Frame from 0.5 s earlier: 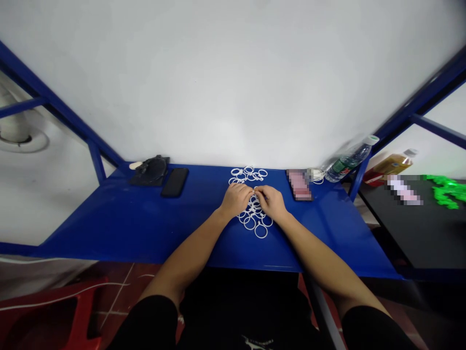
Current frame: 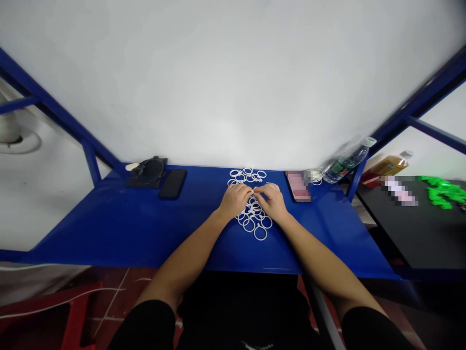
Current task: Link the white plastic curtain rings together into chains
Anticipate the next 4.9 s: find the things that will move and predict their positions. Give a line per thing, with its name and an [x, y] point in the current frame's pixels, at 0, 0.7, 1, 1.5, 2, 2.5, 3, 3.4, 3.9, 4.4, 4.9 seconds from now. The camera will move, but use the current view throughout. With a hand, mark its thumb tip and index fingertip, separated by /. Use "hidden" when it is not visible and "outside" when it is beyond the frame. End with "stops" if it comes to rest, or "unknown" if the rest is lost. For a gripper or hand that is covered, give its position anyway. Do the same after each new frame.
white plastic curtain ring: [253, 191] [260, 199] hidden hidden hidden hidden hidden hidden hidden hidden hidden
white plastic curtain ring: [261, 174] [261, 174] [262, 175] [262, 178] [254, 193] [253, 196] [256, 197] hidden hidden hidden hidden
white plastic curtain ring: [256, 178] [256, 178] [256, 178] [256, 178] [256, 178] [256, 178] [256, 178] [256, 178] [258, 178] [256, 183] [255, 188]
right hand: [254, 193]/[252, 192] [260, 191]/[259, 193] [263, 180]/[260, 177] [262, 181]/[260, 175] [256, 195]/[255, 195] [255, 197]/[253, 195] [267, 184]/[265, 184] [262, 189]/[258, 184] [260, 185]/[256, 174] [257, 183]/[252, 181] [253, 194]/[248, 187]

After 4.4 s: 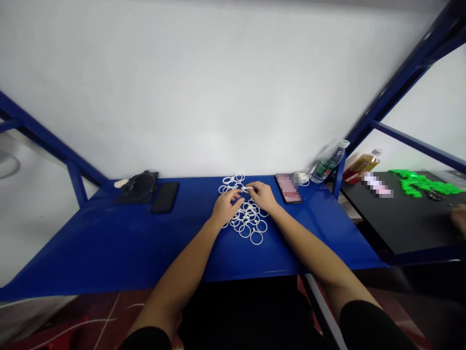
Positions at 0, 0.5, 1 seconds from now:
right hand: [249, 188]/[244, 187] [246, 199]/[240, 193] [244, 200]/[238, 193]

